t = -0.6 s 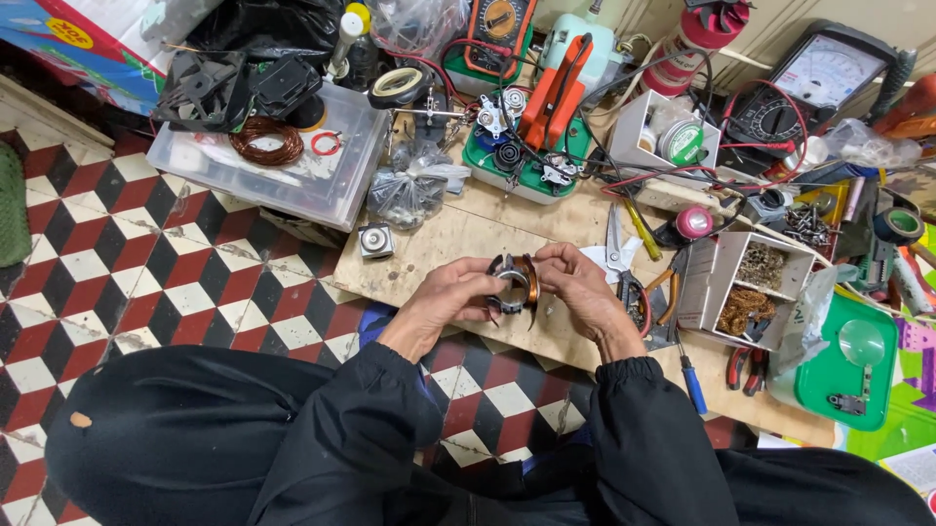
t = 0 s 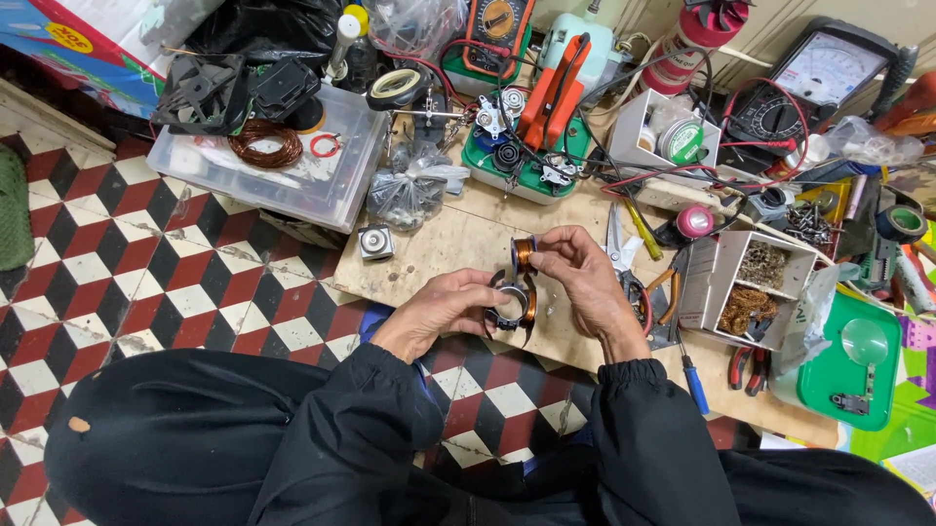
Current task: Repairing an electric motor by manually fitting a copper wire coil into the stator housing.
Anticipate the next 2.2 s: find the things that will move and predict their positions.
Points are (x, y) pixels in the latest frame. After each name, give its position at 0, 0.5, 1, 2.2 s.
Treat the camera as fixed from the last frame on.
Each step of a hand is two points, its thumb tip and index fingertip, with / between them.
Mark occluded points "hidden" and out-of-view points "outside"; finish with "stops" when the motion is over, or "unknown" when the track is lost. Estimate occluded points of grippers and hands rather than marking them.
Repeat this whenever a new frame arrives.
round metal motor stator with copper winding: (509, 304) (496, 283) (480, 248) (503, 291)
small blue spool of copper wire: (524, 254) (533, 260) (519, 282) (525, 260)
left hand: (501, 299)/(500, 287) (492, 275)/(472, 273) (479, 247)/(458, 242) (491, 282)/(494, 263)
right hand: (529, 261)/(545, 238) (545, 260)/(555, 240) (529, 287)/(538, 262) (530, 265)/(546, 247)

